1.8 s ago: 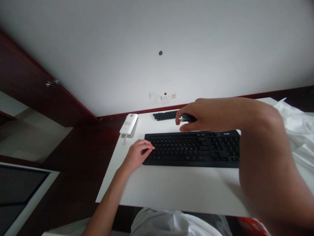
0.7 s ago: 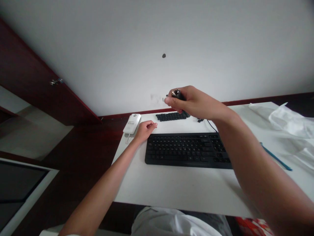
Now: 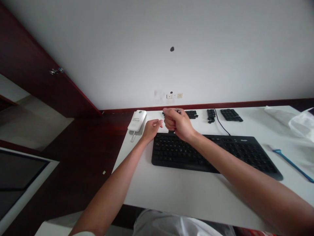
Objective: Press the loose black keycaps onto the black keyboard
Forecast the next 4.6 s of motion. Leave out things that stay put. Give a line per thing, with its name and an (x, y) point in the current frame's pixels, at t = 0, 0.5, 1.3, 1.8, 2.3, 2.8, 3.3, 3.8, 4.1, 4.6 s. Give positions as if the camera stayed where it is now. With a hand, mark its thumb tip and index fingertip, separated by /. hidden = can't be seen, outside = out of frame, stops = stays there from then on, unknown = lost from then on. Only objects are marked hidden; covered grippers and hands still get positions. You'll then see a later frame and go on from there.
small black tool with metal tip: (178, 113) (164, 134) (166, 135) (171, 132) (161, 135) (166, 142) (167, 140) (165, 144) stops
right hand: (163, 109)/(176, 120) (152, 133)/(162, 144) (155, 133)/(162, 144) (160, 129)/(168, 141) (154, 139)/(159, 142) (166, 147)/(165, 148) (166, 144)/(164, 145) (166, 148)/(164, 149) stops

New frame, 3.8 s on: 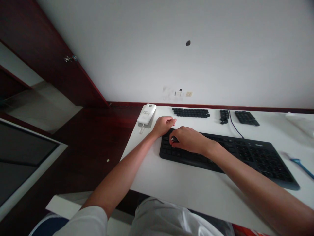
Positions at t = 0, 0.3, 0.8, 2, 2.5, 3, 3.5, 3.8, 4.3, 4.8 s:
small black tool with metal tip: (175, 139) (175, 138) (174, 140) (181, 127) (175, 135) (173, 135) (178, 130) (176, 133) (176, 132) (174, 133)
right hand: (175, 143)/(173, 144) (176, 142)/(172, 143) (175, 142)/(172, 143) (170, 124)/(178, 137) (163, 132)/(173, 142) (162, 133)/(172, 144) (166, 128)/(175, 140) (164, 130)/(174, 141) (165, 130)/(173, 142) (163, 133)/(172, 142)

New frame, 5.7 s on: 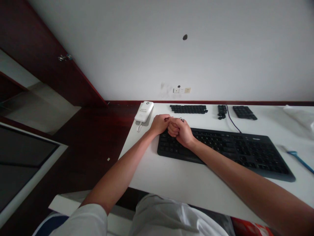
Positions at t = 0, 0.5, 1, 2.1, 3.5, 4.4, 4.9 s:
small black tool with metal tip: (182, 121) (172, 129) (184, 112) (180, 112) (183, 116) (182, 118) (174, 133)
black keycap: hidden hidden hidden hidden (180, 120) (178, 126) (174, 138)
right hand: (170, 118)/(180, 128) (161, 128)/(170, 138) (180, 112)/(176, 110) (178, 113)/(176, 114) (183, 120)/(178, 119) (180, 127)/(178, 125) (178, 140)/(178, 137)

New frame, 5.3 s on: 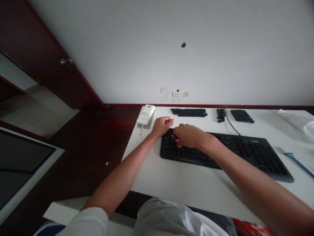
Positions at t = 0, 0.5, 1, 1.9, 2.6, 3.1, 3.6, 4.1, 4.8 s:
small black tool with metal tip: (175, 137) (175, 137) (176, 137) (175, 138) (180, 122) (188, 123) (180, 135) (179, 135) (183, 130)
right hand: (178, 144)/(178, 140) (179, 143)/(179, 141) (179, 144)/(180, 141) (180, 143)/(180, 139) (169, 125)/(178, 133) (175, 117)/(184, 129) (168, 132)/(178, 144) (167, 132)/(177, 143) (171, 127)/(180, 139)

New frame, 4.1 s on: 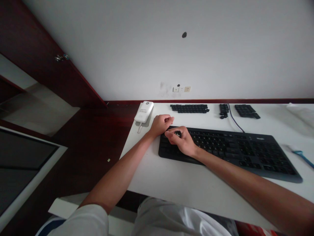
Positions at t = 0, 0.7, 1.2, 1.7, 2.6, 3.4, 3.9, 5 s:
small black tool with metal tip: (178, 134) (182, 128) (178, 134) (178, 134) (178, 135) (179, 128) (174, 141) (180, 107)
left hand: (174, 118)/(170, 126) (174, 119)/(167, 125) (174, 119)/(170, 126) (174, 119)/(169, 126) (174, 118)/(171, 126) (174, 119)/(167, 125) (173, 118)/(170, 125) (165, 110)/(165, 119)
right hand: (165, 131)/(176, 143) (169, 125)/(179, 138) (165, 132)/(177, 143) (166, 132)/(175, 143) (167, 133)/(177, 143) (172, 134)/(174, 138) (175, 141)/(177, 145) (182, 108)/(174, 107)

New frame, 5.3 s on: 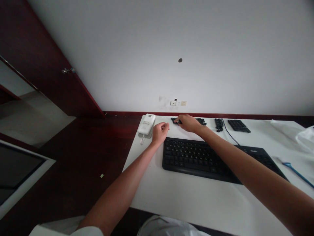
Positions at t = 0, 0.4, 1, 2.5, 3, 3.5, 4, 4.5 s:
small black tool with metal tip: (180, 121) (180, 128) (182, 131) (177, 142) (177, 143) (179, 139) (184, 133) (183, 133)
black keycap: (175, 123) (175, 128) (177, 134) (173, 148) (173, 150) hidden hidden hidden
right hand: (180, 122)/(174, 121) (180, 129)/(173, 128) (179, 134)/(175, 132) (175, 149)/(172, 148) (174, 150)/(172, 148) (173, 145)/(173, 144) (170, 132)/(182, 142) (169, 132)/(183, 141)

